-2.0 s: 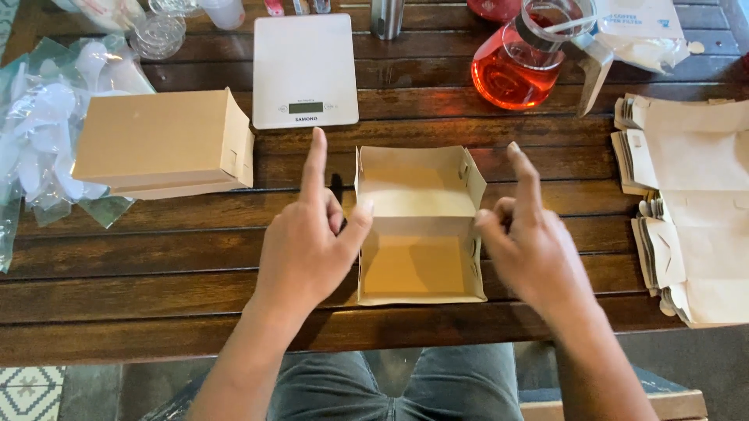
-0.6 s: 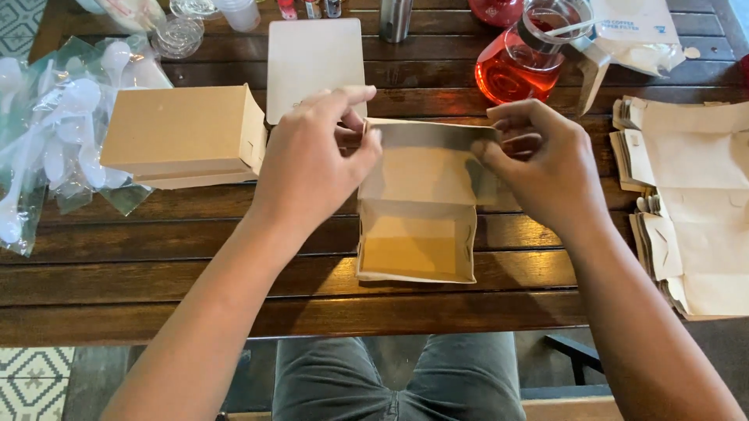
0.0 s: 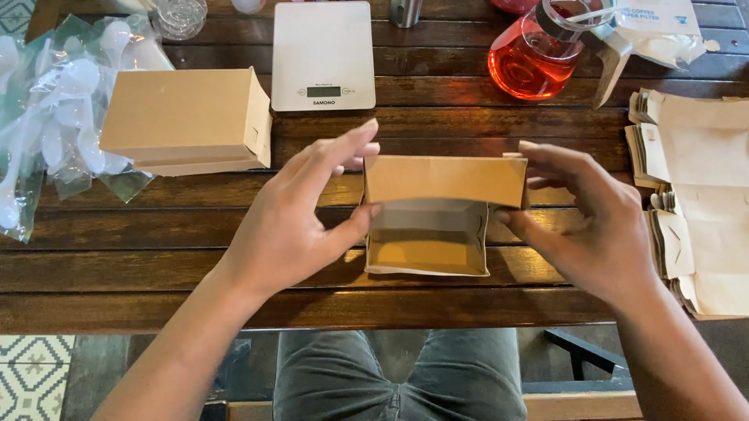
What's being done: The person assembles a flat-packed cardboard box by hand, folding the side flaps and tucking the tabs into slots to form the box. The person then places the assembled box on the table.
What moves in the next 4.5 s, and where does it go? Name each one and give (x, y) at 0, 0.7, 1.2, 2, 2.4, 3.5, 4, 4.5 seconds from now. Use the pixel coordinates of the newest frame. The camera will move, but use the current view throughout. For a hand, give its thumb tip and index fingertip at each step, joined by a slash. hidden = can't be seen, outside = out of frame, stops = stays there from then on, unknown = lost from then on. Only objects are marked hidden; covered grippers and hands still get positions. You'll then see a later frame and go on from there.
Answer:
brown cardboard clamshell box: (438, 213) (433, 242) (432, 218) (429, 224) (433, 224) (411, 235) (425, 250) (447, 261)
left hand: (377, 211)/(371, 127) (373, 278)/(391, 242) (399, 282)/(377, 214) (395, 286)/(384, 237) (404, 290)/(394, 245) (414, 242)/(381, 178) (430, 274)/(412, 208) (401, 307)/(392, 215)
right hand: (506, 222)/(528, 151) (475, 293)/(516, 227) (436, 320)/(473, 210) (426, 291)/(445, 213) (413, 294)/(443, 215) (420, 286)/(432, 266) (466, 286)/(471, 238) (506, 290)/(500, 198)

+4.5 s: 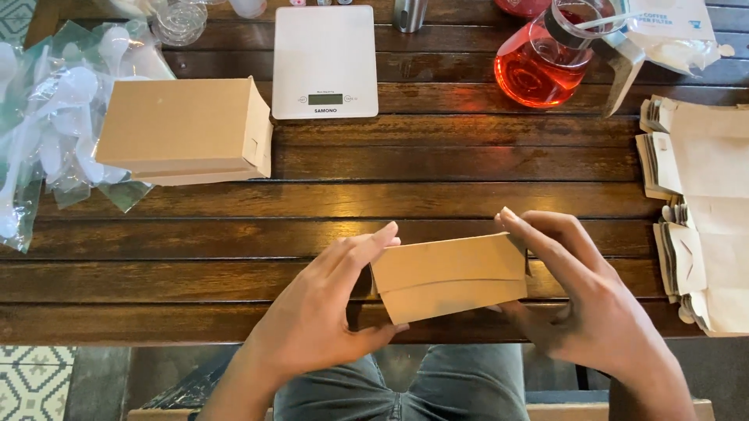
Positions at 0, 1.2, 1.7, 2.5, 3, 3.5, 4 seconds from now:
brown cardboard clamshell box: (449, 277) (430, 251) (427, 251) (282, 253) (196, 233) (208, 222) (205, 219)
left hand: (402, 327)/(393, 233) (398, 260)/(374, 202) (394, 255)/(381, 200) (275, 306)/(194, 198) (177, 283)/(118, 224) (178, 266)/(161, 228) (178, 264)/(156, 224)
right hand: (510, 309)/(505, 215) (459, 270)/(487, 210) (464, 266)/(470, 218) (497, 275)/(507, 211) (483, 271)/(490, 218) (477, 271)/(482, 219) (470, 271)/(475, 223)

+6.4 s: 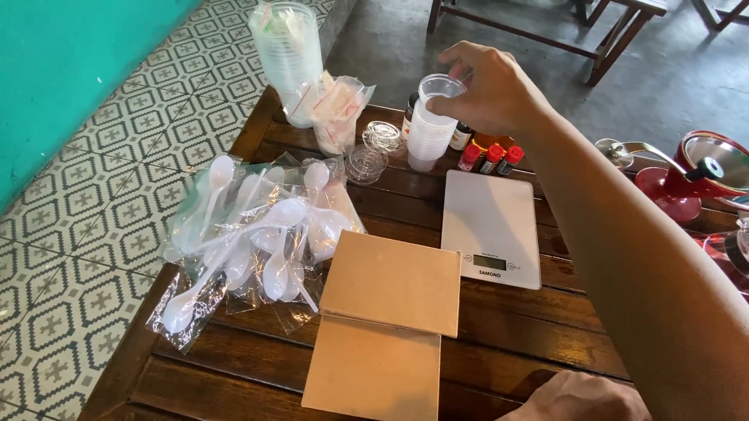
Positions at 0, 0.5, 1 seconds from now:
small clear plastic cup: (439, 101) (440, 101) (458, 84)
right hand: (431, 104)/(440, 62) (434, 114)/(437, 70) (453, 97)/(458, 46)

